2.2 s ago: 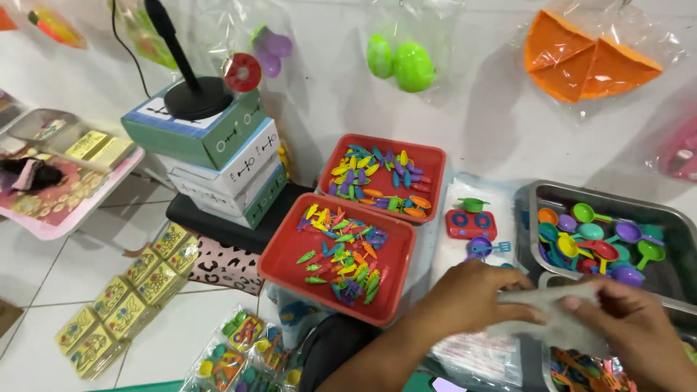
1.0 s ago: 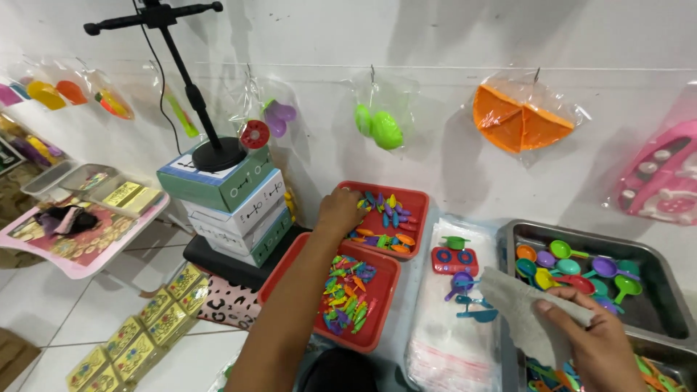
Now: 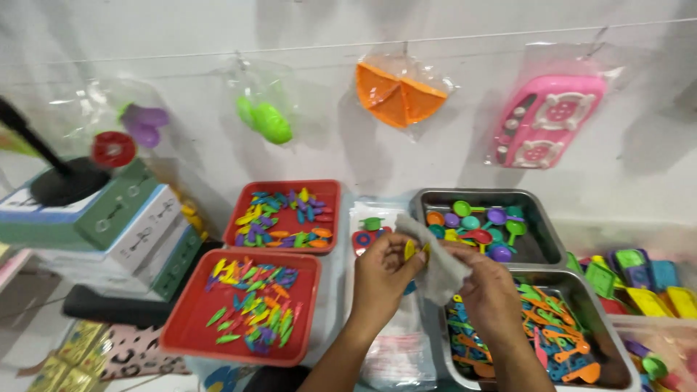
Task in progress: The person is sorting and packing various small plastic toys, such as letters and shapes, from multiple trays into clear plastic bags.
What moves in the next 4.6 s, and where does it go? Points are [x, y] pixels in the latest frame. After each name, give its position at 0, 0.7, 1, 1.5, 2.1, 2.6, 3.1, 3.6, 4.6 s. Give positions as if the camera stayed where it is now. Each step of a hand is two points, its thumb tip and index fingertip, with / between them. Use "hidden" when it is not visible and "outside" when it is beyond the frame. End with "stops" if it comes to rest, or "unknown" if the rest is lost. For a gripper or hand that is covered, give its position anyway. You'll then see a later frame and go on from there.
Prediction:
gray cloth: [438, 264] [423, 276] [419, 272] [419, 272] [418, 275] [446, 254] [431, 255] [432, 267] [449, 262]
small yellow toy vegetables: [411, 250] hidden hidden hidden hidden [400, 248] [421, 249] [434, 259] [421, 253]
left hand: [423, 261]/[418, 247] [412, 289]/[412, 264] [408, 285]/[408, 265] [412, 287]/[411, 265] [412, 290]/[412, 257] [402, 266]/[396, 246] [413, 279]/[406, 242] [404, 266]/[403, 244] [419, 266]/[413, 248]
right hand: [471, 260]/[448, 246] [434, 267]/[427, 266] [432, 269]/[422, 261] [431, 267]/[427, 270] [424, 268]/[423, 267] [464, 253]/[457, 242] [446, 264]/[439, 246] [453, 268]/[441, 252] [467, 248]/[450, 250]

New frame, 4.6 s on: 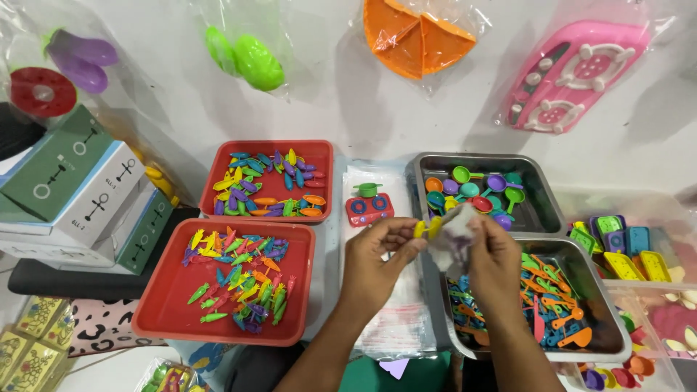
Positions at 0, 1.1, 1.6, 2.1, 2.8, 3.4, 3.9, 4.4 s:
gray cloth: [454, 237] [437, 243] [436, 223] [431, 237] [426, 243] [430, 255] [446, 224] [436, 248]
small yellow toy vegetables: [427, 228] [393, 268] stops
small green toy fish: hidden hidden [359, 253] hidden hidden hidden [407, 219] hidden
left hand: [423, 243]/[417, 222] [235, 275]/[217, 256] [344, 260]/[340, 246] [430, 246]/[427, 232] [417, 252]/[419, 240] [419, 256]/[422, 243] [410, 236]/[403, 227] [404, 246]/[402, 219]
right hand: [474, 222]/[454, 224] [450, 234]/[444, 224] [453, 221]/[448, 228] [448, 253]/[438, 230] [444, 243]/[431, 233] [444, 248]/[435, 243] [460, 251]/[449, 232] [454, 237]/[444, 230]

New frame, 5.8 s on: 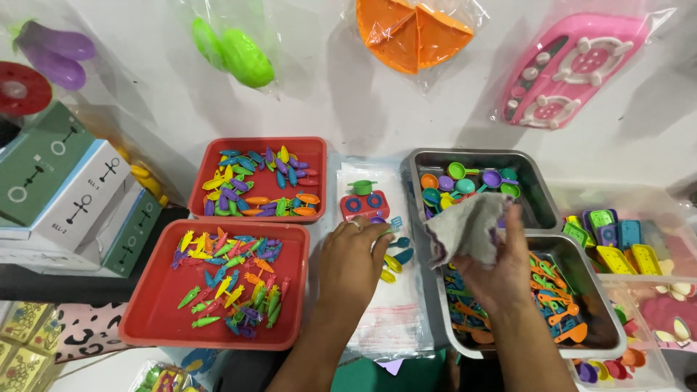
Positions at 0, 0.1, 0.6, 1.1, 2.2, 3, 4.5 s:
gray cloth: [466, 229] [467, 229] [429, 241] [458, 199] [404, 172] stops
small green toy fish: [388, 238] hidden hidden hidden hidden hidden [371, 257]
clear plastic bag: hidden hidden hidden hidden [374, 287] [343, 273] [380, 228]
left hand: [390, 235]/[389, 225] [383, 237]/[378, 223] [412, 250]/[403, 233] [380, 260]/[371, 235] [338, 292]/[368, 264] [336, 266]/[350, 253] [358, 240]/[368, 227]
right hand: [503, 212]/[465, 208] [507, 215]/[464, 211] [451, 246]/[446, 238] [459, 185]/[467, 183] [383, 286]/[381, 281] [384, 259]/[379, 272] [402, 279]/[394, 243]

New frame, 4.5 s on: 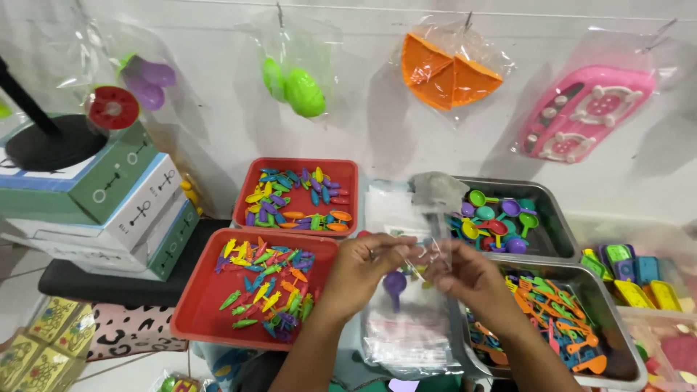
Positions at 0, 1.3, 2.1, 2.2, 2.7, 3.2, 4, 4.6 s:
red toy stove with blue burners: [397, 231] [397, 231] [397, 231] [397, 231] [397, 231] [397, 231] [370, 233] [494, 285]
clear plastic bag: [419, 242] [425, 239] [429, 236] [418, 232] [398, 231] [373, 273] [378, 270] [409, 281]
left hand: [402, 250]/[409, 239] [416, 251]/[414, 236] [418, 257]/[420, 236] [412, 253]/[417, 238] [394, 243]/[400, 234] [370, 244]/[375, 237] [369, 270]/[375, 265] [397, 276]/[408, 259]
right hand: [436, 290]/[429, 257] [434, 289]/[439, 274] [443, 277]/[462, 234] [438, 287]/[457, 229] [436, 330]/[416, 303] [430, 354]/[413, 342] [380, 249]/[372, 205] [490, 277]/[462, 251]

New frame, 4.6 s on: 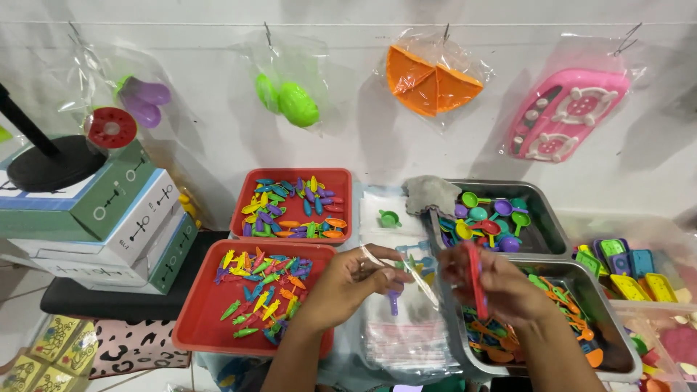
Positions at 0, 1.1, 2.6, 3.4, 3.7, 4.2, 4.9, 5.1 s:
red toy stove with blue burners: [475, 279] [491, 238] [452, 258] [450, 272] [453, 278] [435, 264] [431, 275] [428, 276]
clear plastic bag: [401, 281] [430, 293] [423, 293] [425, 296] [425, 294] [427, 275] [427, 266] [426, 262]
left hand: [389, 276]/[399, 259] [420, 278]/[425, 270] [420, 280]/[424, 278] [420, 282]/[430, 279] [426, 282]/[436, 277] [410, 263]/[420, 258] stops
right hand: [478, 273]/[451, 249] [488, 260]/[496, 231] [456, 268]/[454, 237] [439, 287]/[435, 254] [439, 285]/[430, 263] [457, 265]/[457, 240] [453, 270]/[453, 264] [447, 273]/[452, 259]

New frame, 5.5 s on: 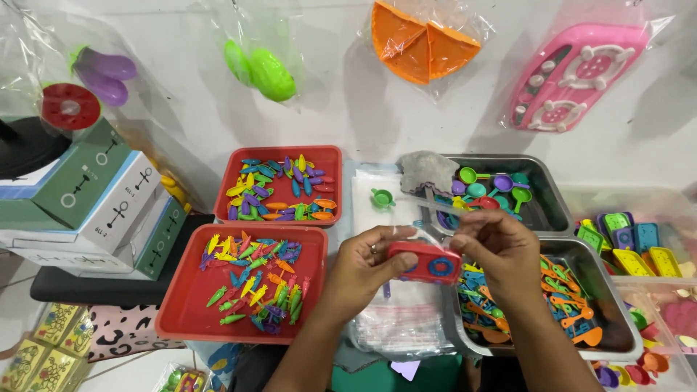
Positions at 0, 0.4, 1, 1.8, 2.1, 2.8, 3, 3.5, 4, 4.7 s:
red toy stove with blue burners: [423, 262] [419, 265] [422, 261] [427, 274] [424, 274] [419, 263] [418, 267] [407, 273] [401, 297] [392, 341]
clear plastic bag: [430, 237] [428, 242] [433, 255] [435, 234] [432, 234] [437, 212] [434, 217] [441, 204] [393, 240] [389, 280]
left hand: [414, 260]/[412, 233] [412, 260]/[418, 245] [410, 259]/[415, 247] [410, 261]/[416, 251] [409, 258]/[413, 253] [409, 266]/[415, 254] [412, 267]/[418, 252] [403, 249]/[416, 240] [384, 236]/[389, 213] [372, 239]/[383, 233]
right hand: [454, 243]/[461, 219] [450, 252]/[447, 248] [441, 266]/[440, 258] [442, 262]/[439, 258] [443, 258]/[442, 255] [455, 251]/[445, 242] [450, 258]/[445, 249] [442, 260]/[437, 251] [420, 298]/[413, 282] [409, 270]/[400, 243]

